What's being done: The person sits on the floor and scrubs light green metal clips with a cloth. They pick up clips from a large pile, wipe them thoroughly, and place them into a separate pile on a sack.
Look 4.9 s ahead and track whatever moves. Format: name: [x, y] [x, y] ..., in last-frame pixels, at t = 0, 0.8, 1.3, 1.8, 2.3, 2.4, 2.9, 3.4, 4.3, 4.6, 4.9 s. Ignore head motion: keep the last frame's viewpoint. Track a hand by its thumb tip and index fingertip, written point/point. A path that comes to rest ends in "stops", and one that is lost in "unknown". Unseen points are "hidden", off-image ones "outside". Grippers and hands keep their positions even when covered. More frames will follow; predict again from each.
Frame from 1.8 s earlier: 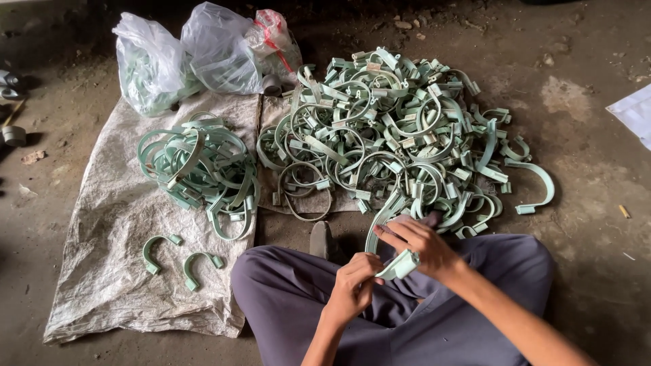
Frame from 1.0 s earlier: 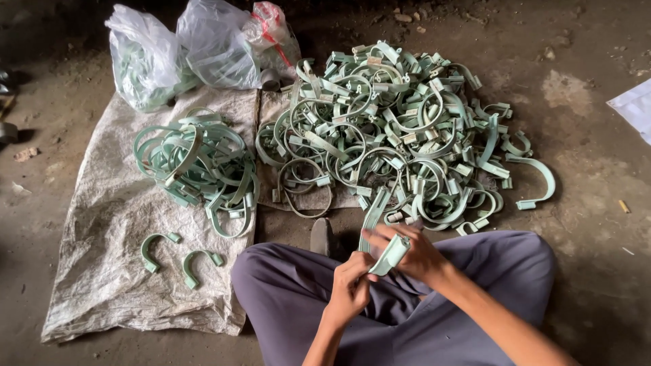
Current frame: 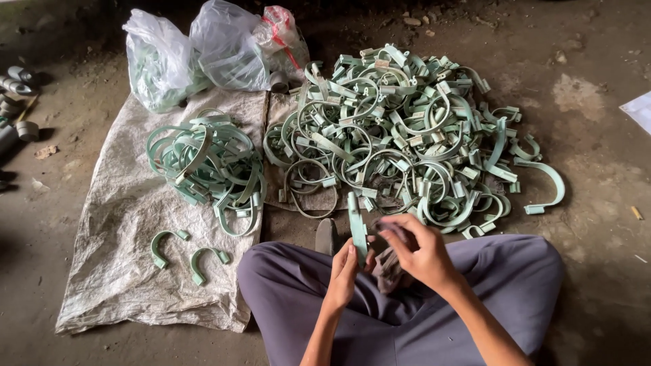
light green U-shaped clip: [359, 236] [372, 236] [360, 239] [358, 235] [352, 236] [354, 238] [353, 238] [357, 237] [340, 253] [349, 242] [371, 245]
small dark brown cloth: [397, 234] [412, 244] [392, 232] [407, 212] [385, 222] [382, 223] [377, 224] [386, 217] [386, 249] [413, 229] [394, 234]
left hand: [353, 245]/[375, 239] [363, 250]/[371, 263] [352, 244]/[359, 265] [348, 244]/[356, 265] [346, 245]/[358, 263] [348, 246]/[359, 264] [343, 248]/[357, 269] [348, 247]/[362, 269] [369, 250]/[361, 261] [359, 254]/[360, 255] [367, 266]/[373, 257]
right hand: [382, 236]/[383, 221] [396, 237]/[394, 232] [377, 224]/[377, 215] [392, 206]/[392, 203] [369, 225]/[372, 212] [366, 222]/[367, 211] [365, 220]/[367, 215] [371, 210]/[372, 208] [379, 236]/[373, 232] [399, 227]/[400, 216] [379, 240]/[373, 225]

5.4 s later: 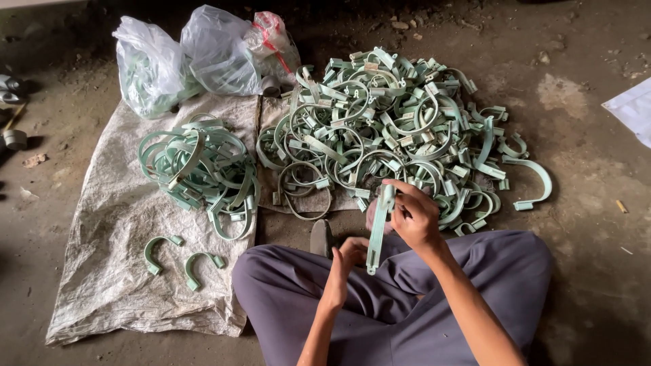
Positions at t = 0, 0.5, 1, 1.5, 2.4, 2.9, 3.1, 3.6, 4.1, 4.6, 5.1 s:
light green U-shaped clip: [377, 232] [368, 234] [354, 231] [358, 231] [356, 229] [362, 233] [364, 234] [352, 245] [356, 240] [362, 246] [359, 282]
small dark brown cloth: [404, 212] [386, 233] [369, 252] [374, 252] [372, 245] [381, 222] [387, 225] hidden hidden hidden [410, 227]
left hand: [335, 248]/[372, 249] [354, 247]/[363, 263] [330, 252]/[350, 255] [341, 251]/[353, 262] [342, 249]/[344, 264] [350, 244]/[350, 268] [324, 249]/[339, 237] [351, 285]/[360, 282] [344, 267]/[358, 273] [330, 262]/[348, 270] [305, 236]/[326, 251]
right hand: [396, 194]/[393, 199] [378, 204]/[374, 199] [350, 246]/[348, 245] [356, 248]/[354, 247] [354, 243]/[355, 243] [369, 214]/[373, 217] [368, 221]/[369, 220] [353, 234]/[353, 235] [363, 222]/[357, 218] [374, 217]/[365, 216] [393, 217]/[393, 215]

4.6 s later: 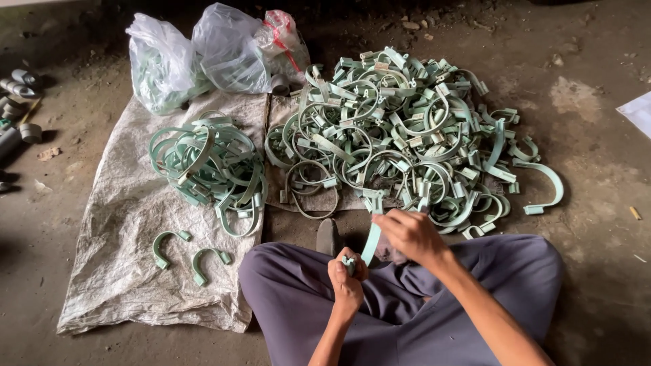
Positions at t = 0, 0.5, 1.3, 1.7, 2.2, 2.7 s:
light green U-shaped clip: [370, 246] [367, 283] [343, 260] [337, 256] [344, 258] [345, 258]
small dark brown cloth: hidden [419, 229] [413, 229] [402, 228] hidden hidden
left hand: [338, 261]/[355, 270] [313, 234]/[334, 250] [387, 255]/[378, 237] [371, 253]/[359, 255] [374, 255]/[362, 266] [375, 254]/[362, 266]
right hand: [383, 217]/[374, 217] [403, 218]/[402, 216] [397, 223]/[412, 224] [390, 228]/[394, 220] [375, 219]/[374, 211] [377, 231]/[379, 230]

